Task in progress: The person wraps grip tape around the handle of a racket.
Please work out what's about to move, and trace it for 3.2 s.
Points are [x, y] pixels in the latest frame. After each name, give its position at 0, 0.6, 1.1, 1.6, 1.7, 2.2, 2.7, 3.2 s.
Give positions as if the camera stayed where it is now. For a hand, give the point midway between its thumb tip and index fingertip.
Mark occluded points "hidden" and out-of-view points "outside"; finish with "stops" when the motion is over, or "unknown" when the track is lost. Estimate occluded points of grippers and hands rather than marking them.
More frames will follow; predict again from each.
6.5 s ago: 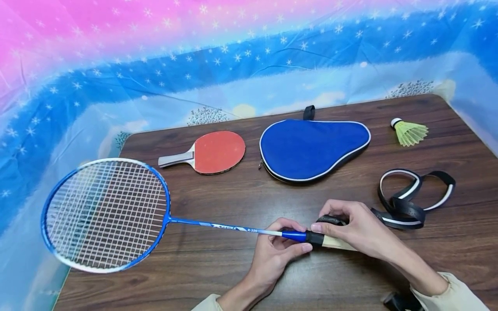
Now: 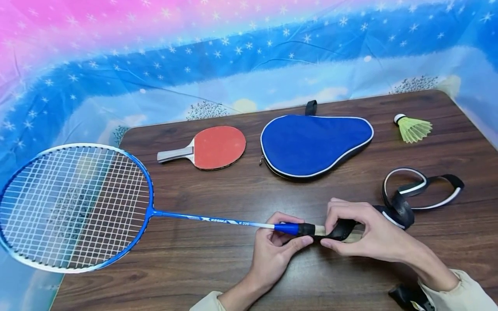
blue and white badminton racket: [190, 217] [195, 215] [198, 213] [198, 216] stops
left hand: [299, 226] [303, 231] [301, 234] [306, 234] [305, 234] [305, 233] [305, 236] [305, 238]
right hand: [316, 237] [312, 220] [311, 232] [312, 240] [312, 241] [323, 234] [321, 225] [322, 227]

